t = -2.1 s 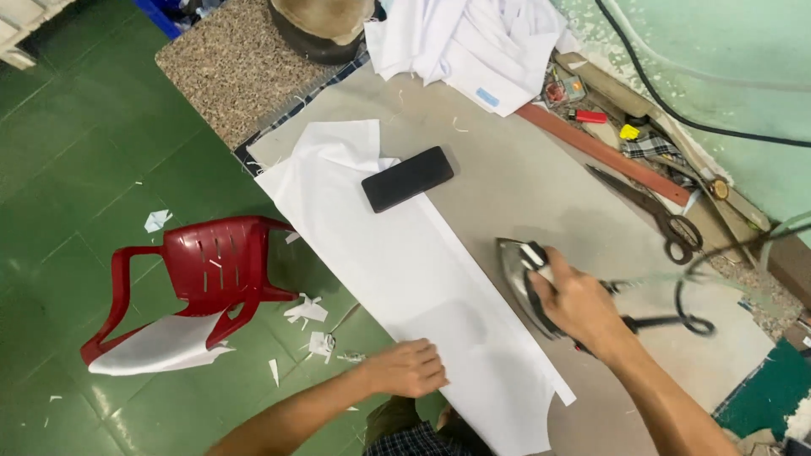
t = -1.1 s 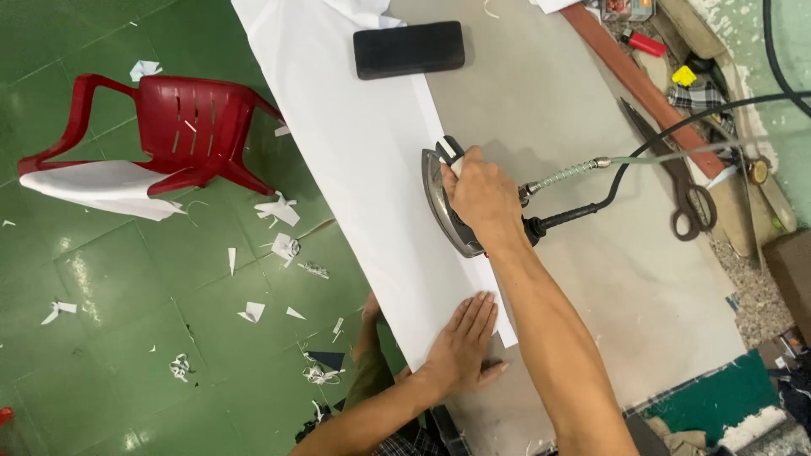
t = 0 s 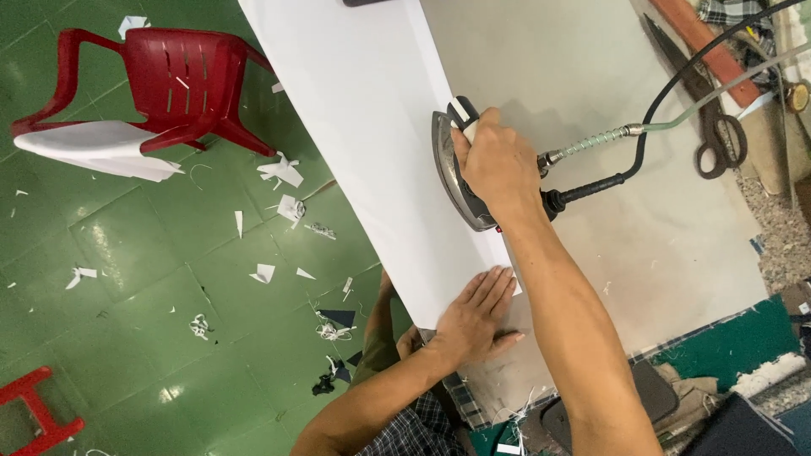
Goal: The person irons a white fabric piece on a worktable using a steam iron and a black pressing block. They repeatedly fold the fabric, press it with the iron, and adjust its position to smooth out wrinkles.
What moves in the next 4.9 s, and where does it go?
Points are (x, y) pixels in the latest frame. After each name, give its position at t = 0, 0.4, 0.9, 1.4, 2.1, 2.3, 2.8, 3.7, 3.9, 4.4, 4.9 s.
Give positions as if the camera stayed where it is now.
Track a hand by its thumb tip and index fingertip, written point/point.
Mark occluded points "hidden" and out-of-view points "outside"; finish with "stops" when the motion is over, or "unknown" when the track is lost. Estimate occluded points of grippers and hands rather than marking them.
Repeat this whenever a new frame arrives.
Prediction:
steam iron: (474, 171) (490, 209) (488, 205) (493, 221) (514, 268) (512, 268) (476, 230) (528, 305) (530, 309) (537, 289) (543, 233)
black pressing block: (365, 3) (365, 3) (365, 3) (365, 3) (365, 3) (365, 3) (365, 3) (365, 3) (365, 3) (365, 3) outside
left hand: (522, 339)/(514, 282) (525, 354)/(516, 296) (528, 360)/(519, 300) (529, 364)/(521, 305) (489, 372)/(490, 335) (484, 372)/(486, 332) (483, 372)/(484, 330) (479, 388)/(486, 355) (475, 394)/(484, 363) (376, 214)/(392, 183) outside
right hand: (455, 136)/(482, 141) (473, 177)/(499, 184) (478, 178)/(503, 187) (482, 191)/(507, 201) (507, 240)/(530, 251) (504, 240)/(530, 249) (464, 211)/(495, 211) (521, 268)/(542, 279) (523, 273)/(544, 283) (523, 271)/(547, 283) (520, 216)/(540, 228)

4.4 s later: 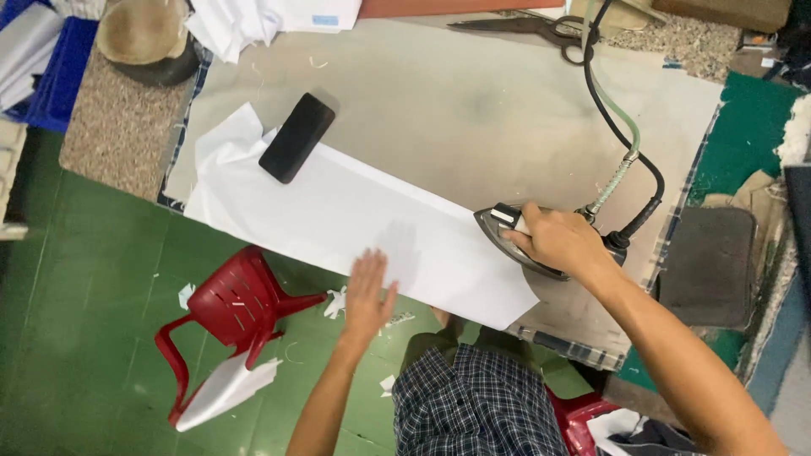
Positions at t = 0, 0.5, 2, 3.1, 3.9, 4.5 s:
steam iron: (526, 238) (502, 214) (517, 251) (612, 155) (619, 159) (619, 159)
black pressing block: (297, 137) (305, 113) (425, 193) (484, 210) (365, 90) (365, 90)
white fabric shirt panel: (361, 222) (361, 222) (361, 222) (361, 222) (359, 226) (411, 247)
left hand: (399, 280)/(390, 255) (320, 141)/(291, 107) (420, 220)/(447, 202) (484, 234)/(508, 220) (352, 179)/(350, 152) (358, 239)/(347, 206)
right hand: (508, 236)/(534, 227) (478, 204)/(500, 198) (530, 216)/(541, 240) (623, 116)/(658, 112) (490, 258)/(510, 232) (512, 330)/(541, 295)

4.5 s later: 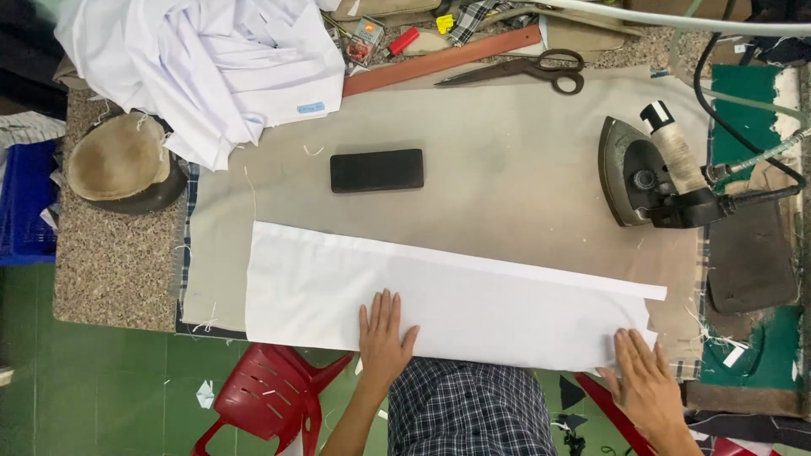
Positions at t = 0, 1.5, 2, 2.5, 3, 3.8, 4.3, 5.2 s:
steam iron: (644, 175) (643, 180) (575, 208) (457, 263) (387, 248) (377, 230) (475, 175) (480, 178)
black pressing block: (376, 170) (594, 300) (588, 303) stops
white fabric shirt panel: (450, 301) (432, 292) stops
left hand: (414, 325)/(393, 294) (590, 328)/(579, 287) (290, 275)/(261, 272) (322, 263)/(310, 242) (277, 248)/(265, 230) (270, 246)/(255, 227) (277, 242)/(261, 223) (276, 241)/(261, 223)
right hand: (596, 374)/(614, 331) (675, 175)/(694, 153) (571, 203)/(581, 174) (438, 275)/(443, 243) (365, 258)/(379, 236) (346, 239)/(370, 216) (466, 171)/(478, 142) (465, 172)/(480, 144)

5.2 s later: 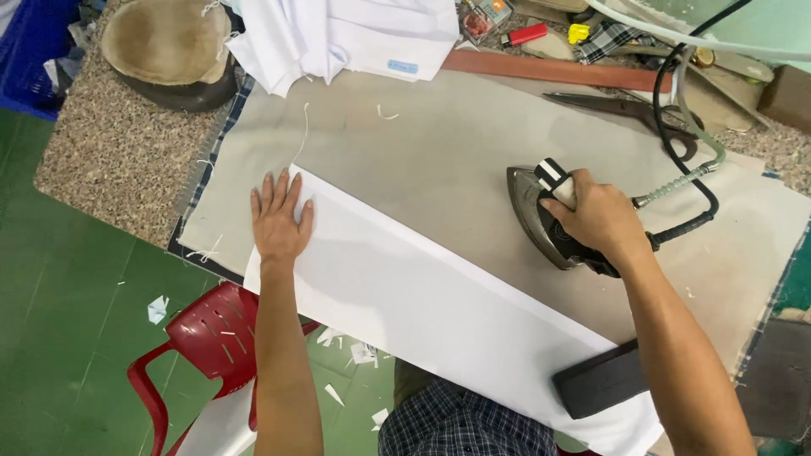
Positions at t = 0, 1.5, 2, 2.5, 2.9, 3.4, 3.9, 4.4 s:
steam iron: (551, 218) (341, 225) (340, 224) (300, 195) (292, 191) (314, 202) (310, 208) (328, 208)
left hand: (310, 201)/(300, 175) (300, 203)/(289, 176) (299, 204)/(287, 175) (289, 201)/(269, 173) (230, 254)/(205, 235) (298, 237)/(268, 216) (282, 211)/(260, 186) (286, 215)/(265, 189)
right hand: (546, 209)/(572, 185) (321, 218)/(338, 191) (320, 214)/(340, 191) (278, 188)/(306, 174) (271, 181)/(295, 170) (288, 191)/(313, 173) (319, 211)/(312, 178) (337, 215)/(336, 176)

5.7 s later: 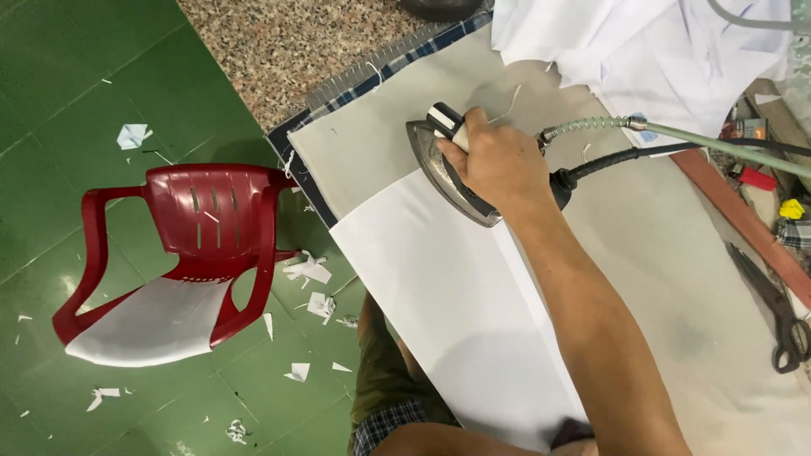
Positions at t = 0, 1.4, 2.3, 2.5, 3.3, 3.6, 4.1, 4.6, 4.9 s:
steam iron: (454, 171) (686, 355) (676, 349) (628, 338) outside outside outside stops
black pressing block: (570, 433) (480, 168) (474, 164) (483, 169) (595, 402) outside (514, 205) (689, 192) (689, 192)
white fabric shirt panel: (463, 317) (463, 317) (463, 317) (463, 317) (463, 317) (463, 317) (463, 317) (508, 393) (503, 395)
left hand: (679, 441)/(671, 450) (455, 176)/(514, 159) (453, 180)/(511, 157) (465, 189)/(524, 161) (586, 426)/(632, 419) outside (499, 230)/(531, 200) (551, 289)/(567, 263) (480, 250)/(478, 240)
right hand: (442, 147)/(475, 134) (689, 389)/(754, 370) (689, 347)/(700, 332) (635, 343)/(643, 310) outside outside outside outside outside

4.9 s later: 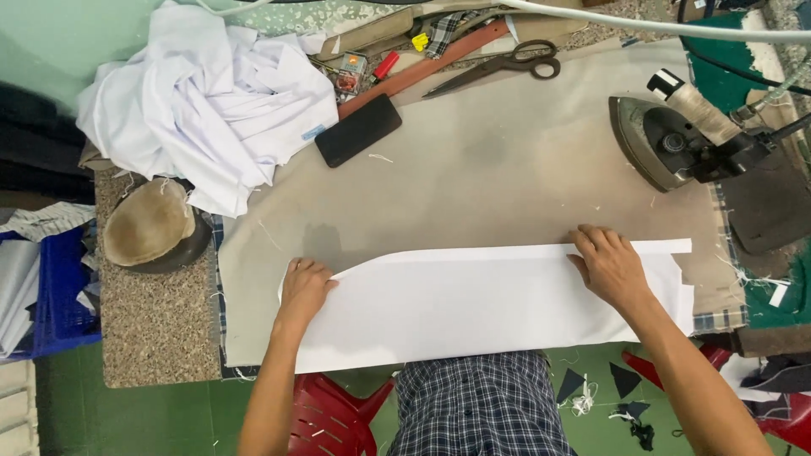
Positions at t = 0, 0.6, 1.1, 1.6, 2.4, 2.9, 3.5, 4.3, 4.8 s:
steam iron: (667, 141) (667, 141) (667, 141) (667, 141) (667, 141) (667, 141) (667, 141) (664, 133) (543, 191)
black pressing block: (357, 130) (357, 130) (357, 130) (357, 130) (357, 130) (360, 125) (364, 106) (450, 203) (364, 253)
white fabric shirt panel: (482, 304) (432, 232) (416, 150) (413, 223) (407, 233) stops
left hand: (336, 283)/(330, 281) (138, 207)/(162, 209) (204, 262)/(213, 254) (238, 320)/(242, 305) (444, 283)/(440, 254) (364, 157)/(351, 128) (371, 129)/(358, 91) (457, 224)/(457, 193) (373, 270)/(366, 243)
right hand: (575, 258)/(573, 235) (666, 147)/(654, 155) (639, 183)/(614, 184) (572, 271)/(556, 264) (477, 269)/(463, 261) (611, 205)/(610, 190) (685, 174)/(712, 124) (660, 106)/(683, 100) (534, 191)/(553, 162)

